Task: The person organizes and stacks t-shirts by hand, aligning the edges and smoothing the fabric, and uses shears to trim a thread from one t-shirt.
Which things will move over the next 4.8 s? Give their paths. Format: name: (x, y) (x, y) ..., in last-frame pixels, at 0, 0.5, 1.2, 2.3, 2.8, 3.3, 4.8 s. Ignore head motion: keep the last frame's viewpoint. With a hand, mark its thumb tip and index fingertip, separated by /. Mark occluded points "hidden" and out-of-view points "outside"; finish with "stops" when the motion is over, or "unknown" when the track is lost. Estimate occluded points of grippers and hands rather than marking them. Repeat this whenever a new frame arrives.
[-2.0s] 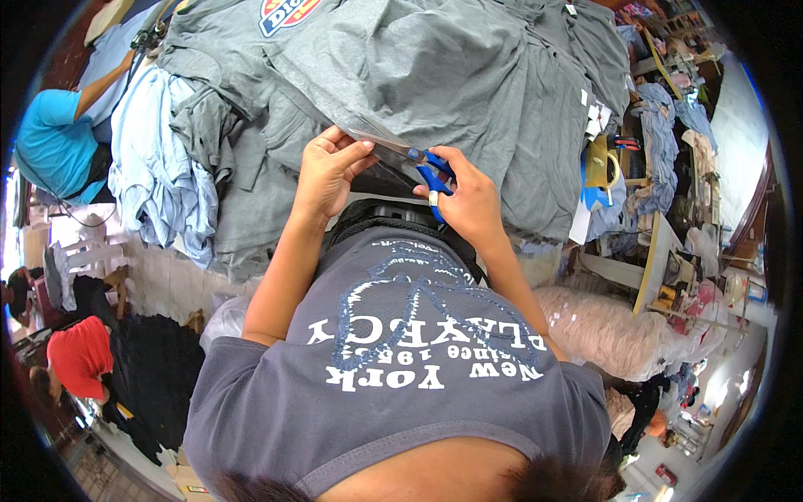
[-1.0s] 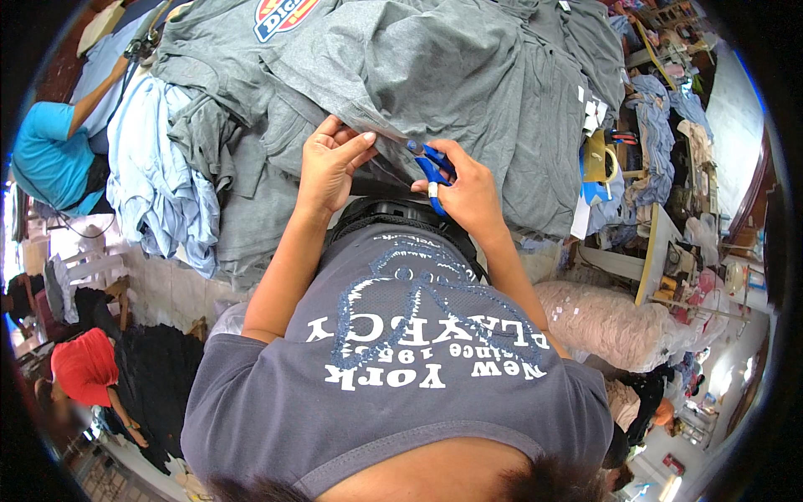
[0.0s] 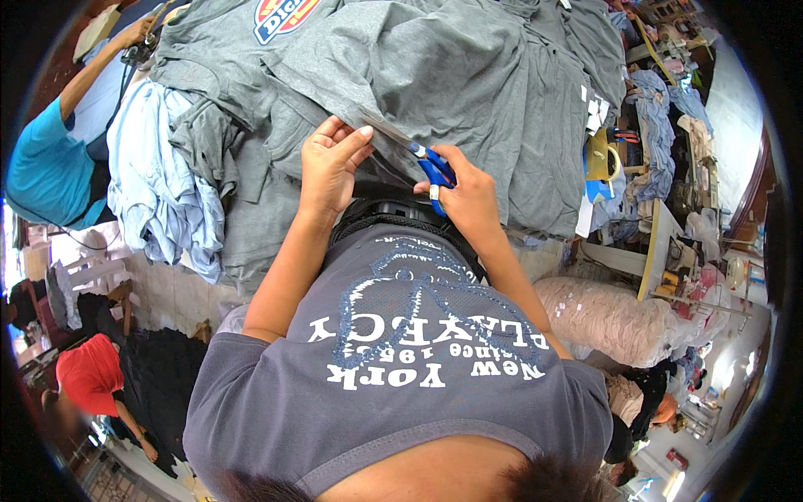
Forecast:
blue-handled scissors: (422, 153) (412, 141) (401, 136) (397, 139) (388, 133) (465, 137) (426, 157)
grey Dickies t-shirt: (433, 75) (429, 70) (423, 69) (420, 68) (416, 66) (407, 86) (439, 81)
left hand: (369, 131)/(360, 114) (365, 129)/(358, 113) (366, 132)/(359, 115) (338, 116)/(338, 109) (346, 120)/(347, 116) (369, 149)/(376, 145) (367, 137)/(366, 126)
right hand: (421, 186)/(437, 154) (413, 177)/(433, 142) (401, 174)/(425, 140) (415, 177)/(425, 143) (397, 170)/(413, 139) (448, 166)/(474, 143) (424, 187)/(438, 157)

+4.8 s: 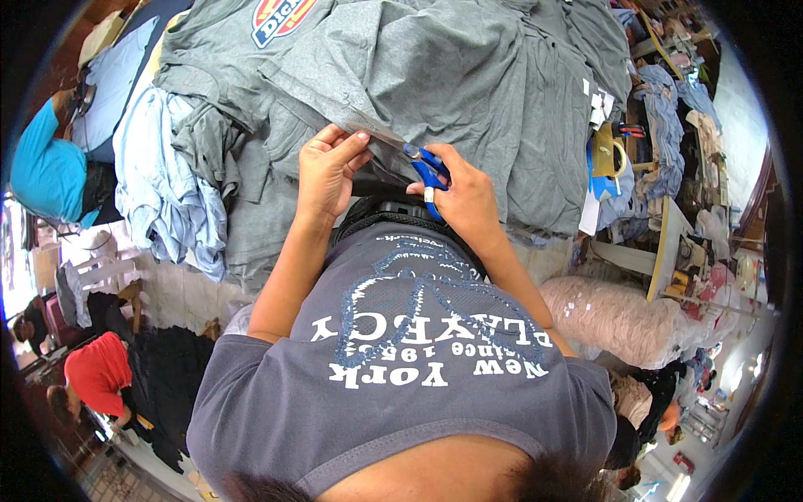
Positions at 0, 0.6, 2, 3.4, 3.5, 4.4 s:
blue-handled scissors: (418, 154) (576, 168) (583, 226) stops
grey Dickies t-shirt: (433, 78) (442, 96) (497, 77) (464, 164) (490, 100) (440, 60)
left hand: (363, 136)/(362, 125) (366, 131)/(374, 126) (485, 97)/(479, 84) (396, 83)/(429, 67) (416, 51)/(448, 59) outside
right hand: (421, 185)/(435, 154) (554, 176)/(581, 152) (592, 157)/(582, 128) (587, 148)/(561, 131) (564, 141)/(537, 135) (629, 29)/(627, 24)

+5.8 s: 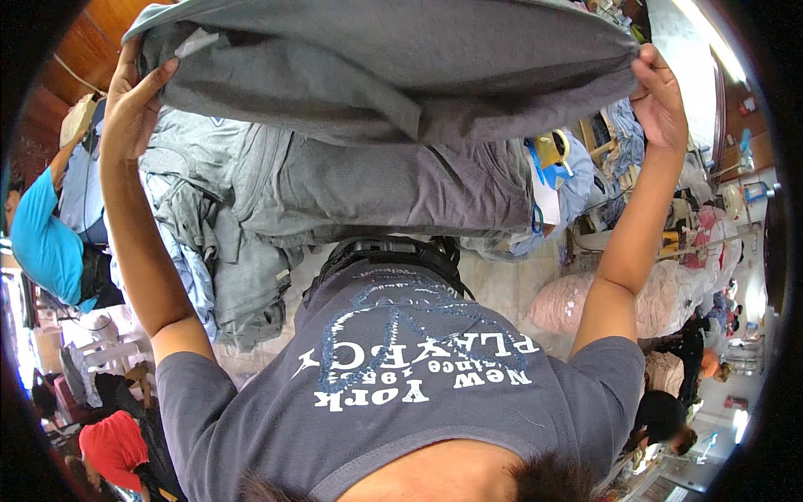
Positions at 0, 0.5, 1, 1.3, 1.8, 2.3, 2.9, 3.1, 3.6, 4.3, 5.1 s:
grey Dickies t-shirt: (395, 69) (351, 144) (378, 128) (389, 122) (378, 134) (383, 134) (399, 121) (399, 121) (403, 173) (370, 174) (374, 209)
left hand: (166, 64)/(162, 31) (183, 53)/(197, 7) unknown
right hand: (648, 69)/(645, 49) (579, 62)/(560, 50) (664, 39)/(659, 25) (555, 189)/(555, 169) (554, 188)/(552, 179) (535, 195)/(541, 182) (552, 173)/(542, 163) (529, 134)/(527, 128) (590, 290)/(588, 279) (463, 129)/(471, 121) (449, 131)/(461, 133)

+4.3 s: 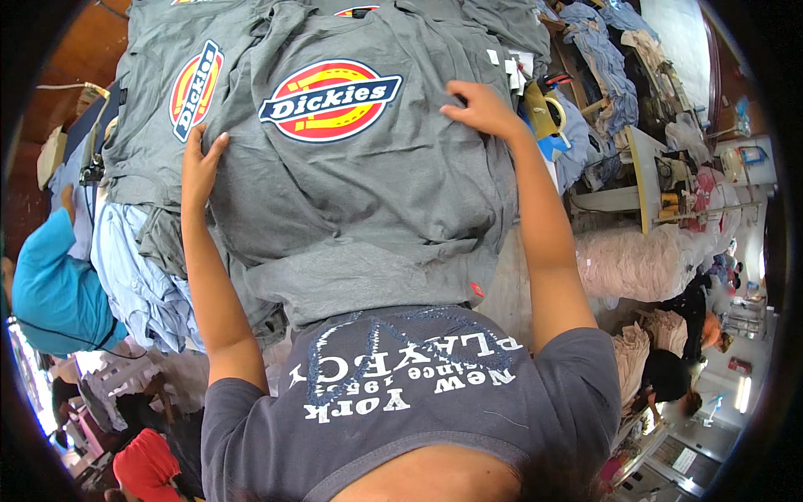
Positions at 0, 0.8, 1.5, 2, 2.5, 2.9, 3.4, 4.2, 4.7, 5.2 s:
grey Dickies t-shirt: (351, 169) (360, 209) (374, 238) (530, 236) (490, 286) (404, 286) (353, 194) (359, 176) (360, 173) (380, 168)
left hand: (224, 134)/(217, 128) (254, 135)/(252, 137) (326, 254)/(335, 259) (550, 157)/(548, 161) (386, 234)/(403, 234) (216, 264)/(239, 254) (218, 106)/(239, 97) (218, 92)/(254, 90) (226, 81)/(237, 93) (446, 59)/(437, 45)
right hand: (449, 107)/(456, 98) (433, 115)/(447, 114) (454, 283)/(443, 287) (678, 283)/(672, 262) (604, 301)/(601, 283) (566, 254)/(553, 244) (482, 80)/(463, 79) (478, 77)/(460, 78) (477, 66)/(463, 76) (460, 237)/(465, 222)

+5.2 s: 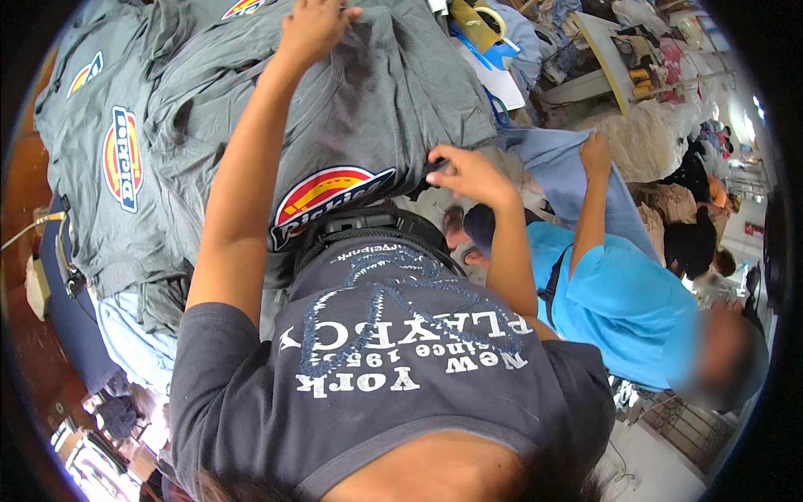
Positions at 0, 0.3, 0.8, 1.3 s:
grey Dickies t-shirt: (326, 144) (335, 139) (352, 140) (360, 142)
left hand: (350, 9)/outside (369, 20)/(350, 9) outside (376, 3)/(354, 1)
right hand: (434, 181)/(434, 164) (423, 191)/(434, 172) (491, 195)/(501, 196) (488, 166)/(492, 166)

